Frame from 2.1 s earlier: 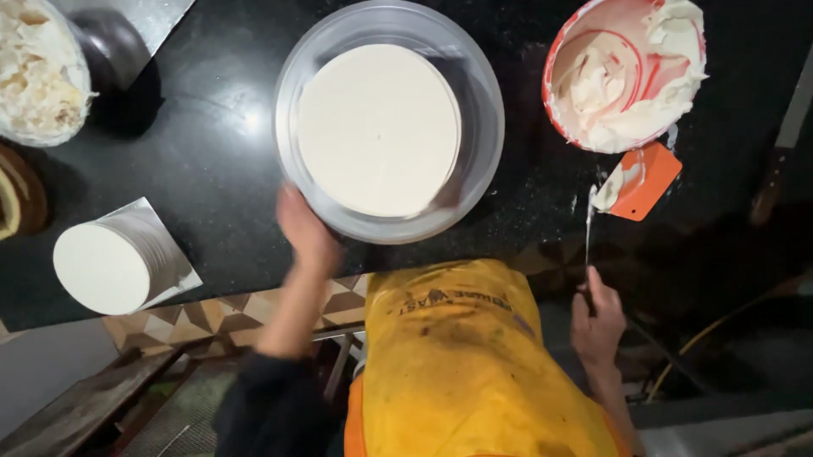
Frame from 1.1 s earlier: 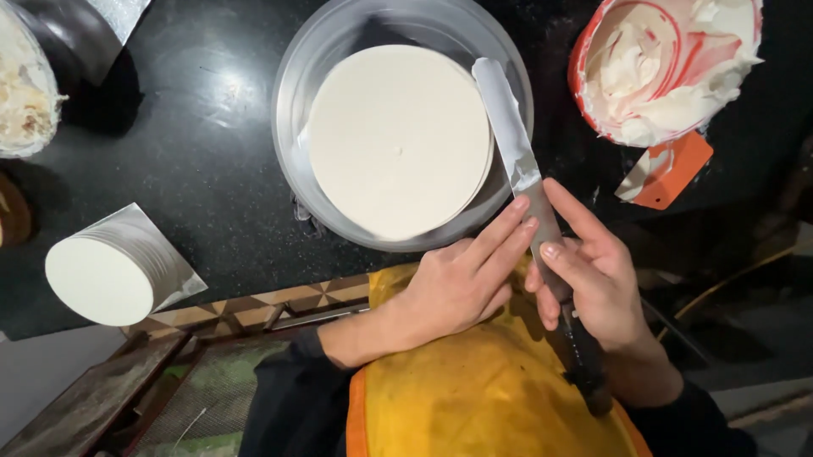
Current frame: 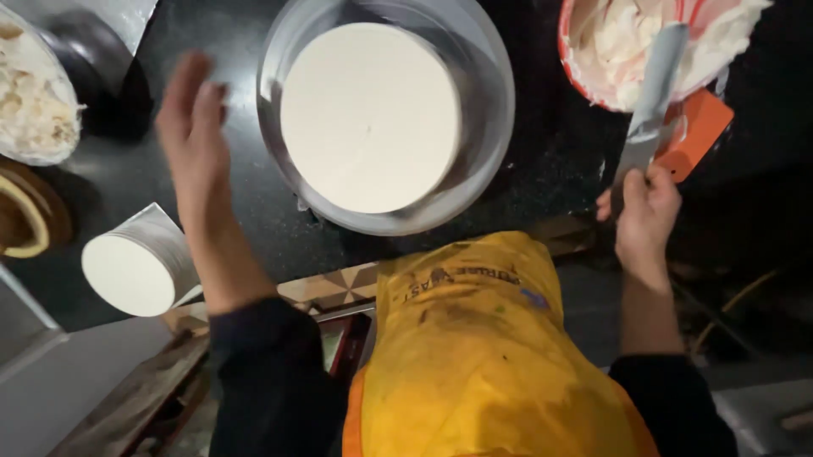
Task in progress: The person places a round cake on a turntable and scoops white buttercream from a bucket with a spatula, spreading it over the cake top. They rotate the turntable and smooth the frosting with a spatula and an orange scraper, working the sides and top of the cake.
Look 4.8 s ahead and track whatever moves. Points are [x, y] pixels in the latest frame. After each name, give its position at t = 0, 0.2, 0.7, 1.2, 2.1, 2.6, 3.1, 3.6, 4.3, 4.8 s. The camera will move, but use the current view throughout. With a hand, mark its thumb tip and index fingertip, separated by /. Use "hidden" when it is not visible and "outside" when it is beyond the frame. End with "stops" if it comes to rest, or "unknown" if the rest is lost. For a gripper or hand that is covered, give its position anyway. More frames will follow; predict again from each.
round silver turntable: [386, 109] [363, 108] [397, 115] [497, 146] [490, 146] [459, 133] [420, 111] [366, 95] [381, 97] [380, 99]
large white frosted cake: [371, 119] [338, 120] [365, 129] [463, 163] [455, 165] [428, 153] [396, 126] [339, 97] [353, 99] [351, 97]
metal icing spatula with dark handle: [639, 146] [608, 190] [556, 195] [540, 299] [513, 294] [676, 180] [570, 220] [524, 159] stops
orange plastic scraper: [692, 133] [692, 133] [692, 133] [692, 133] [692, 133] [692, 133] [692, 133] [692, 133] [616, 146] [502, 123]
left hand: [205, 84]/[188, 50] [212, 81]/[243, 79] [517, 306]/[549, 293] [510, 445]/[518, 415] [498, 418]/[496, 411] [444, 400]/[444, 349] [259, 288]/[238, 233] [383, 233]/[387, 244] [317, 210]/[353, 212] [362, 229]/[379, 232]
right hand: [629, 171]/[621, 177] [604, 200]/[596, 215] [536, 179]/[530, 197] [477, 266]/[456, 286] [461, 274]/[440, 304] [630, 176]/[608, 182] [557, 226]/[552, 221] [654, 164]/[692, 180] [605, 184]/[606, 170] [511, 163]/[517, 151]

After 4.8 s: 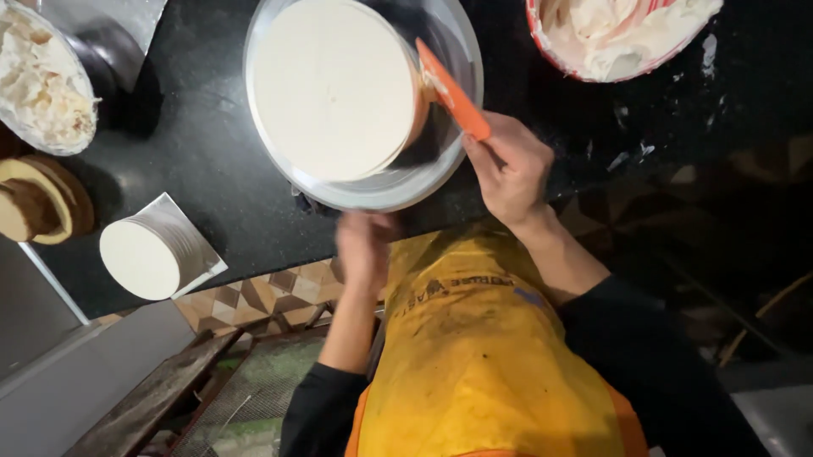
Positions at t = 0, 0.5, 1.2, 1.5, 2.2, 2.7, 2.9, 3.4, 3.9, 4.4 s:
round silver turntable: [363, 89] [375, 89] [385, 89] [386, 86] [384, 87] [384, 85] [386, 86] [378, 88] stops
large white frosted cake: [335, 89] [349, 85] [361, 87] [360, 84] [357, 85] [357, 83] [358, 85] [351, 84] stops
orange plastic scraper: [451, 91] [446, 117] [461, 129] [462, 130] [457, 136] [449, 139] [451, 143] [441, 142] [437, 148] [444, 145]
left hand: [352, 215]/[370, 218] [404, 235]/[416, 234] [377, 226]/[386, 227] [338, 208]/[358, 217] [337, 208]/[358, 216] [404, 230]/[418, 235] [322, 204]/[350, 207] [370, 223]/[380, 223] [392, 220]/[406, 226] [341, 209]/[360, 221]
right hand: [469, 133]/[473, 120] [457, 158]/[459, 142] [463, 178]/[461, 155] [462, 180]/[460, 159] [462, 186]/[460, 162] [458, 190]/[457, 165] [461, 190]/[458, 166] [459, 190]/[457, 167] [458, 193]/[453, 169] [462, 189]/[460, 166]

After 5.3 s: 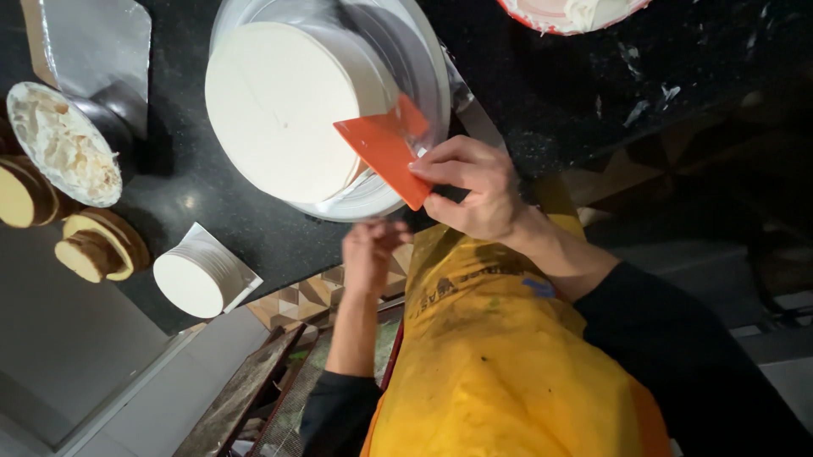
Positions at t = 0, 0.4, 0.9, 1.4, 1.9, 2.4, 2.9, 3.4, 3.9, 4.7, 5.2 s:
round silver turntable: [330, 96] [335, 94] [329, 95] [296, 122] [260, 123] [260, 123] [260, 123] [260, 123] [243, 105] [289, 114] [298, 116]
large white frosted cake: [290, 112] [296, 109] [290, 111] [252, 141] [220, 136] [220, 136] [220, 136] [220, 136] [200, 127] [287, 135] [297, 133]
metal icing spatula with dark handle: [475, 119] [475, 119] [475, 119] [475, 119] [479, 106] [546, 169] [408, 233] [553, 112] [495, 50] [459, 61] [459, 68]
orange plastic scraper: [384, 155] [388, 152] [388, 166] [576, 85] [533, 76] stops
dark crumpled cloth: hidden hidden hidden [296, 214] [292, 200] [287, 233] [198, 263] [248, 228] stops
left hand: [360, 219]/[377, 224] [346, 212]/[366, 219] [340, 215]/[359, 217] [336, 205]/[355, 207] [315, 202]/[266, 180] [271, 218]/[266, 198] [201, 239]/[188, 234] [236, 214]/[207, 209] [190, 150]/[217, 140] [434, 192]/[400, 137] [431, 193]/[395, 139]
right hand: [429, 191]/[420, 165] [433, 192]/[425, 164] [435, 199]/[424, 172] [602, 108]/[597, 97] [456, 181]/[447, 147] [501, 246]/[502, 251] [400, 298]/[410, 288] [521, 188]/[522, 150] [449, 100]/[442, 74] [400, 95]/[384, 45] [391, 98]/[375, 48]

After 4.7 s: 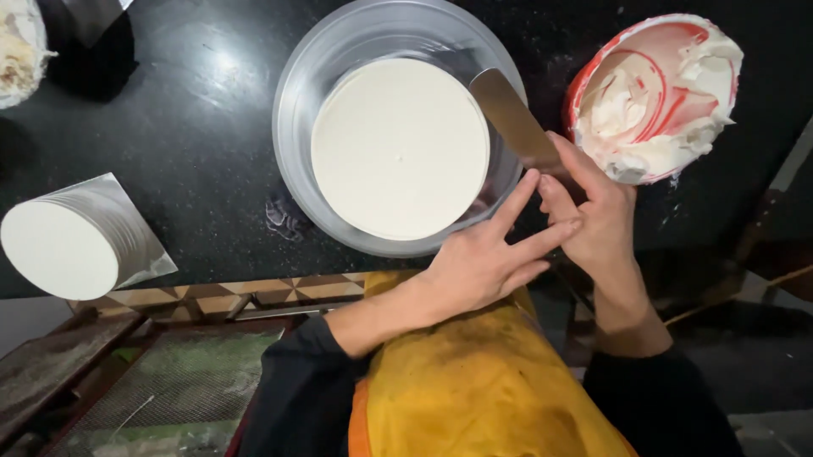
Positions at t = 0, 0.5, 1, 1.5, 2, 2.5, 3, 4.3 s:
round silver turntable: [400, 128] [401, 132] [405, 131] [401, 125] [390, 120] [402, 128] [405, 139] [445, 134]
large white frosted cake: [400, 150] [403, 150] [407, 147] [401, 143] [386, 133] [419, 141] [421, 154] [424, 161]
metal icing spatula with dark handle: [540, 152] [537, 157] [537, 159] [565, 159] [559, 221] [498, 243] [497, 247] [485, 263]
left hand: [543, 265]/[577, 226] [541, 265]/[572, 225] [538, 269]/[567, 228] [502, 301]/[515, 280] [254, 122]/[271, 146] [478, 315]/[501, 265] [472, 321]/[498, 267] [443, 335]/[472, 277]
right hand: [543, 177]/[552, 135] [539, 177]/[547, 134] [534, 177]/[542, 137] [556, 188]/[560, 149] [550, 243]/[566, 208] [514, 296]/[514, 239] [510, 291]/[509, 235] [481, 301]/[475, 248]

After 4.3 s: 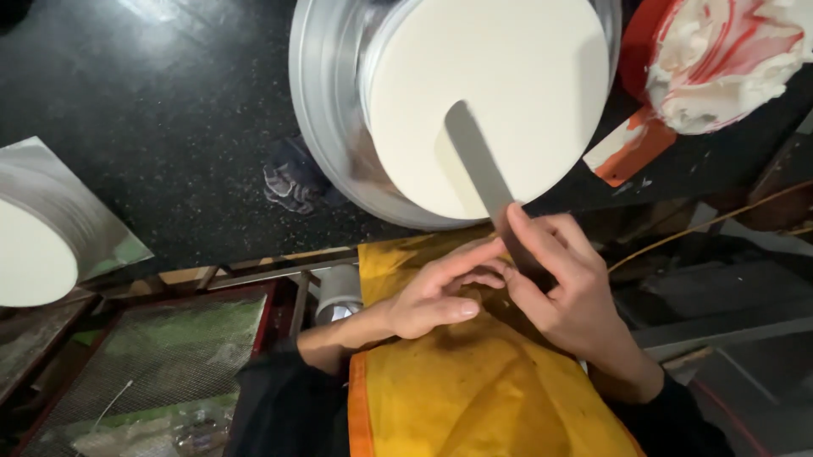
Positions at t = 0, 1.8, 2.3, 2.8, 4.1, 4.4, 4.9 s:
round silver turntable: [451, 76] [221, 5] stops
large white frosted cake: [485, 99] [219, 91] stops
metal icing spatula with dark handle: [511, 226] [328, 115] stops
small dark smoothing card: hidden hidden hidden hidden [771, 224] [547, 314] [498, 291]
right hand: [514, 270]/[513, 211] outside outside outside [773, 226]/[768, 215] [564, 317]/[544, 308] [540, 338]/[528, 342]

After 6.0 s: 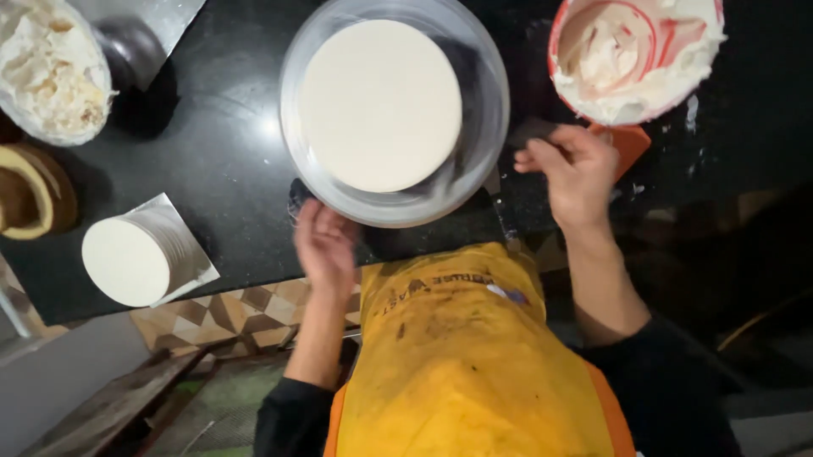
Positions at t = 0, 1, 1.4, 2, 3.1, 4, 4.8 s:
round silver turntable: [395, 110] [364, 135] stops
large white frosted cake: [380, 107] [355, 135] [355, 135] [354, 134] [358, 137] [363, 133] [369, 131]
small dark smoothing card: [535, 135] [457, 137] [453, 136] [451, 139] [448, 142] [447, 146] [450, 150]
left hand: [348, 221]/[360, 220] [339, 249]/[360, 246] [343, 250]/[362, 249] [342, 250]/[360, 249] [340, 248]/[362, 247] [347, 248]/[368, 247] [358, 245]/[386, 257]
right hand: [535, 142]/[541, 144] [461, 143]/[466, 137] [454, 145]/[463, 138] [456, 148]/[461, 146] [452, 153]/[462, 153] stops

